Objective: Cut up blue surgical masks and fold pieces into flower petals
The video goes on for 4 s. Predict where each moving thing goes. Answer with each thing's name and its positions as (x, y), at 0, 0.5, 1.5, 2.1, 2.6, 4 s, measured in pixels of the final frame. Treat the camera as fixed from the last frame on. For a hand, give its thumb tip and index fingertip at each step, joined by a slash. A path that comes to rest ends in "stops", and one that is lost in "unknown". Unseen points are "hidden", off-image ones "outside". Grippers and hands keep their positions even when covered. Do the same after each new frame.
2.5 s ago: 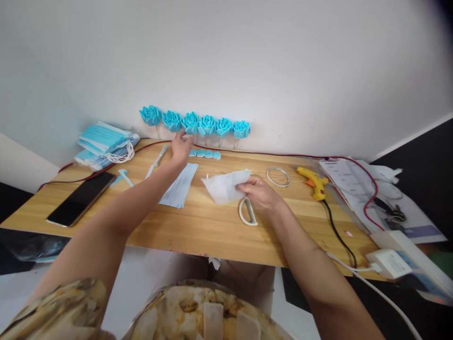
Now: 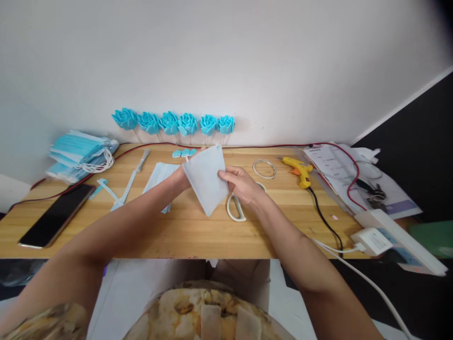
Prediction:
flat pale blue mask sheet: (207, 178) (200, 181) (187, 200) (188, 201) (186, 200) (184, 183)
right hand: (218, 173)/(211, 174) (217, 165)/(214, 168) (224, 141)/(224, 145) (214, 142)/(215, 147) (208, 140)/(211, 143) (198, 166)/(190, 170)

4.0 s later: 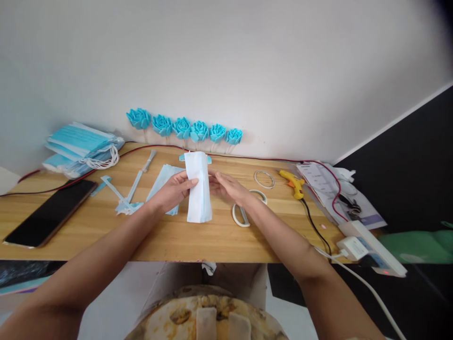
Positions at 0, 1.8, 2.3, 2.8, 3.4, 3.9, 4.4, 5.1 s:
flat pale blue mask sheet: (199, 187) hidden (264, 198) (243, 208) (218, 196) (212, 197) (207, 199) (208, 201)
left hand: (202, 183)/(204, 177) (199, 171)/(200, 179) (198, 172)/(201, 180) (199, 173)/(202, 180) (202, 181)/(212, 174) (195, 177)/(207, 178) (208, 183)/(202, 183) (204, 183)/(202, 183)

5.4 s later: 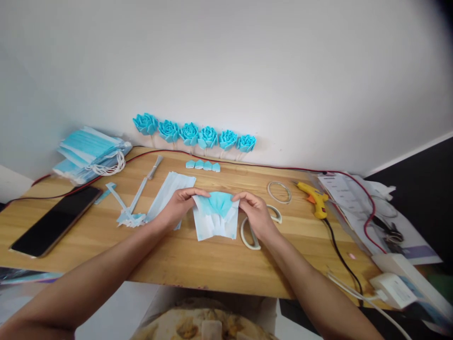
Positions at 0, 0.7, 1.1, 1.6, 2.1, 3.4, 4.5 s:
flat pale blue mask sheet: (216, 215) (213, 213) (212, 212) (218, 224) (229, 209) (210, 226) (225, 202)
left hand: (206, 197)/(208, 196) (212, 200)/(211, 200) (206, 189)/(206, 199) (218, 217)/(218, 216) (217, 215)/(211, 222) (213, 200)/(207, 205) (213, 210)/(208, 209)
right hand: (236, 202)/(232, 202) (228, 200)/(228, 209) (231, 198)/(229, 210) (231, 200)/(226, 209) (246, 185)/(235, 193) (220, 218)/(214, 212) (247, 187)/(253, 201)

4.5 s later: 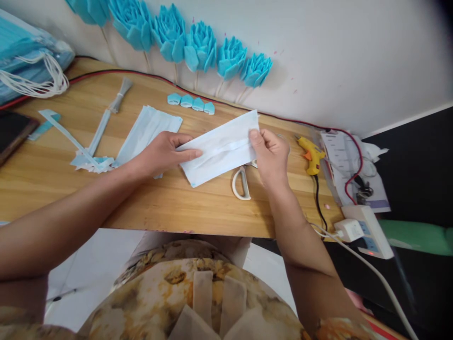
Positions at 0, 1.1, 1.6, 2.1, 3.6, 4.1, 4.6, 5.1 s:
flat pale blue mask sheet: (219, 148) (221, 145) (229, 135) (214, 136) (217, 131) (213, 143) (220, 133) (215, 145)
left hand: (203, 156)/(197, 156) (202, 161)/(177, 163) unknown
right hand: (251, 128)/(253, 150) (258, 125)/(260, 149) (267, 123)/(263, 147) (254, 128)/(244, 146) (261, 128)/(254, 148) (248, 128)/(245, 149) (261, 125)/(253, 149) (255, 127)/(249, 148)

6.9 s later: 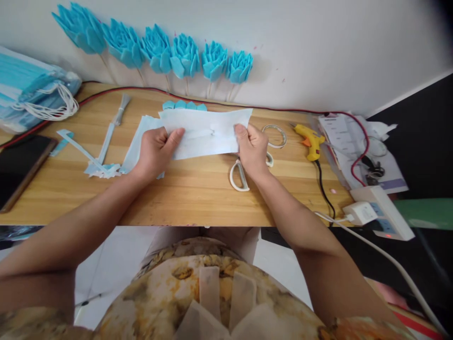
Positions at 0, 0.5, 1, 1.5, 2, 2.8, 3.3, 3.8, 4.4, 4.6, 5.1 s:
flat pale blue mask sheet: (206, 132) (206, 137) (207, 129) (233, 119) (213, 173) (211, 145) (264, 146) (265, 146) (239, 150) (243, 146) (232, 157)
long pale blue mask edge strip: (106, 144) (106, 144) (106, 144) (106, 144) (106, 144) (106, 144) (106, 144) (104, 142) (102, 139) (102, 142) (89, 155)
mask edge strip with blue ends: (81, 150) (81, 150) (81, 150) (81, 150) (81, 150) (81, 150) (81, 150) (81, 150) (68, 160) (62, 165) (39, 184)
left hand: (184, 132)/(163, 150) (190, 134)/(165, 152) (182, 125)/(159, 146) (144, 91)/(154, 128) (165, 109)/(188, 130) (205, 155)/(208, 150) (197, 144)/(202, 139) (132, 110)/(139, 106) (106, 144)/(108, 140) (98, 146)/(113, 141) (94, 133)/(102, 131)
right hand: (236, 123)/(242, 144) (231, 126)/(237, 147) (241, 120)/(244, 142) (262, 107)/(255, 119) (230, 132)/(232, 148) (215, 144)/(212, 147) (253, 131)/(249, 143) (249, 142)/(243, 152) (248, 134)/(242, 143) (250, 130)/(245, 135) (240, 151)/(239, 158)

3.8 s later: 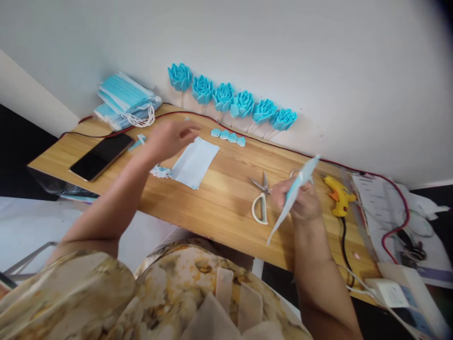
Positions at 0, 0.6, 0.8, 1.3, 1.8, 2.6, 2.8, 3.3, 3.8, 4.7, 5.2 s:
flat pale blue mask sheet: (294, 194) (270, 189) (274, 187) (262, 193) (263, 192) (265, 207) (266, 198) (265, 206) (253, 199) (267, 200) (288, 215)
bundle of grey wire strips: (182, 128) (182, 128) (182, 128) (182, 128) (189, 130) (192, 123) stops
long pale blue mask edge strip: (165, 149) (165, 148) (164, 150) (156, 158) stops
mask edge strip with blue ends: (144, 142) (141, 154) (140, 159) (136, 177) (146, 180) stops
left hand: (195, 136)/(198, 132) (164, 150)/(164, 146) (158, 151)/(167, 148) (160, 141)/(163, 140) (179, 133)/(185, 123) (187, 125)/(183, 123) (184, 125)/(181, 124) (189, 120)/(183, 121) (174, 120)/(172, 119) (185, 165)/(185, 163) (204, 174)/(206, 174)
right hand: (281, 187)/(272, 190) (282, 180)/(273, 182) (284, 177)/(277, 177) (272, 191)/(267, 194) (271, 186)/(266, 192) (266, 195)/(262, 203) (271, 193)/(266, 201) (267, 192)/(265, 203) (263, 190)/(269, 203) (272, 192)/(265, 197) (289, 195)/(279, 198)

